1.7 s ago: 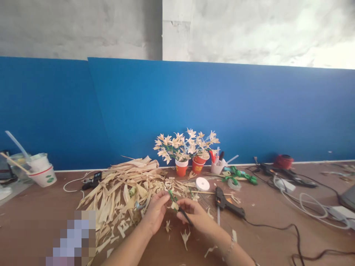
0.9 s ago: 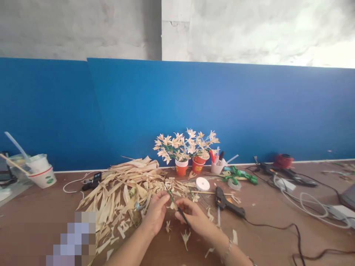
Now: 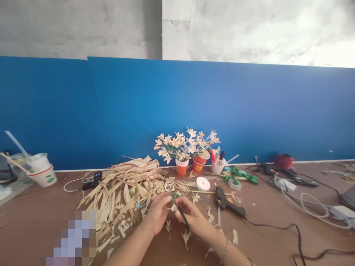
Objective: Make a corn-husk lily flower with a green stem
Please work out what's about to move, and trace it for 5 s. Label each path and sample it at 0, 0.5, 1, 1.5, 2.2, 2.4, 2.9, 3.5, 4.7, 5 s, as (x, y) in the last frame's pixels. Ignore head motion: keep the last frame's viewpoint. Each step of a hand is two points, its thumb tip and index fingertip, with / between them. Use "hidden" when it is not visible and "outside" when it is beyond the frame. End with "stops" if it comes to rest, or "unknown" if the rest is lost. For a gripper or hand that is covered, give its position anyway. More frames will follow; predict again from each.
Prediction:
right hand: (175, 213)/(176, 208) (176, 213)/(176, 207) (176, 213)/(176, 209) (176, 213)/(176, 208) (177, 214)/(178, 208) (178, 214)/(178, 208) (179, 214)/(178, 209) (184, 205)/(179, 209) (183, 201)/(176, 207) (182, 202)/(176, 207)

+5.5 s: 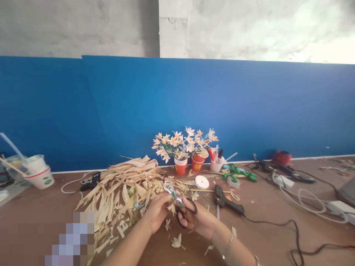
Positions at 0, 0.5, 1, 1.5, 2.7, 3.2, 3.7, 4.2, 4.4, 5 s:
black-handled scissors: (180, 205) (180, 204) (180, 204) (180, 203) (181, 215) (181, 219) stops
corn-husk lily on a thin stem: (177, 242) (177, 242) (177, 242) (177, 242) (177, 242) (177, 242) (176, 231) (189, 187) (192, 175) (193, 175)
small corn-husk petal piece: (171, 208) (172, 208) (170, 208) (168, 208) (173, 210) (170, 217) (169, 226) stops
left hand: (173, 196)/(171, 201) (173, 196)/(169, 202) (172, 195)/(171, 200) (173, 196)/(174, 200) (171, 194)/(169, 197) (174, 200)/(173, 202) (162, 184)/(173, 201) (168, 190)/(167, 201) (159, 185)/(160, 190) (161, 187)/(161, 187)
right hand: (182, 197)/(175, 206) (180, 198)/(176, 207) (181, 201)/(177, 208) (184, 195)/(178, 204) (189, 229)/(180, 209) (188, 206)/(178, 193) (188, 196)/(181, 195) (192, 194)/(186, 192) (198, 187)/(196, 186) (202, 194)/(199, 196)

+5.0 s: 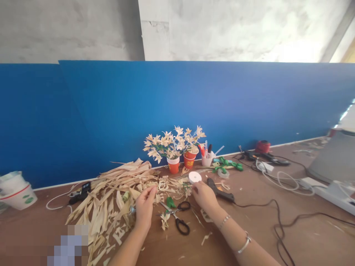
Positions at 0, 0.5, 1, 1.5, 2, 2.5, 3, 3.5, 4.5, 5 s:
corn-husk lily on a thin stem: (186, 172) (190, 175) (193, 169) (191, 174) (187, 172) (186, 172) (193, 172) stops
small corn-husk petal piece: (165, 220) (165, 220) (165, 220) (165, 220) (165, 220) (165, 220) (165, 220) (165, 220) (168, 194) (167, 192)
left hand: (156, 188)/(156, 187) (156, 189)/(155, 187) (156, 189)/(156, 187) (156, 189)/(156, 187) (156, 189)/(156, 188) (155, 188)/(157, 190) (156, 188)/(158, 191) (155, 188)/(158, 191) (168, 197)/(169, 201) (170, 196)/(169, 202)
right hand: (196, 189)/(193, 192) (198, 184)/(195, 185) (195, 177)/(194, 179) (197, 179)/(194, 179) (188, 186)/(184, 189) (185, 181)/(182, 182) (196, 175)/(196, 178) (198, 178)/(197, 175) (173, 192)/(173, 196) (200, 199)/(197, 201)

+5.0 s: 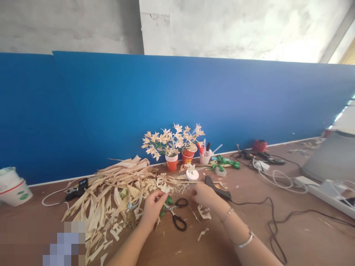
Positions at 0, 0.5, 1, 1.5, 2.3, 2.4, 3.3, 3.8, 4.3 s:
small corn-husk petal piece: (165, 190) (164, 192) (166, 191) (162, 193) (161, 191) (162, 190) (165, 194) (152, 189) (140, 185)
left hand: (167, 193)/(167, 199) (165, 191)/(168, 193) (164, 191)/(167, 191) (166, 193)/(166, 198) (163, 191)/(161, 196) (164, 191)/(163, 198) (169, 196)/(167, 199) unknown
right hand: (198, 196)/(195, 198) (197, 201)/(193, 198) (172, 199)/(173, 199) (171, 204)/(170, 201) (164, 220)/(162, 224) (166, 211)/(165, 215) (171, 202)/(166, 199) (167, 236)/(165, 234) (167, 232)/(164, 229)

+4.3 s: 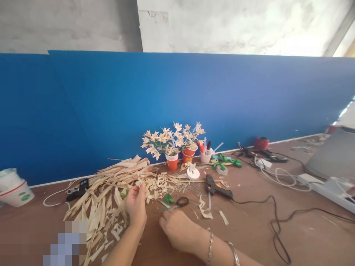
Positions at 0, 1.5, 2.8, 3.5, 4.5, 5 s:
small corn-husk petal piece: (140, 185) (165, 195) stops
left hand: (144, 183)/(142, 189) (165, 194)/(165, 195) (168, 193)/(168, 198) (166, 193)/(168, 197) (168, 194)/(169, 197) (167, 193)/(168, 194)
right hand: (168, 231)/(165, 229) (165, 200)/(165, 201) (167, 196)/(168, 202) (167, 196)/(169, 202) (167, 196)/(169, 202) (166, 198)/(169, 205)

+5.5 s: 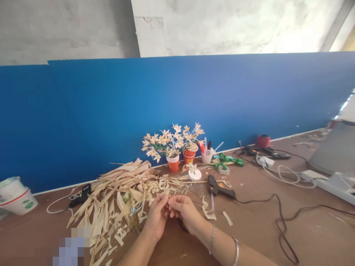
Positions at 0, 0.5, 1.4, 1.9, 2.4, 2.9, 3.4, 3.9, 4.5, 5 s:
black hot glue gun: (217, 188) (217, 188) (217, 188) (217, 188) (215, 184) (197, 186) (184, 197) stops
right hand: (167, 202)/(170, 208) (167, 204)/(170, 209) (168, 200)/(171, 206) (188, 191)/(190, 195) (220, 187)/(217, 180) (195, 195)/(191, 191) (180, 200)/(182, 204) (183, 201)/(183, 205) (186, 202)/(184, 205) (187, 201)/(185, 204)

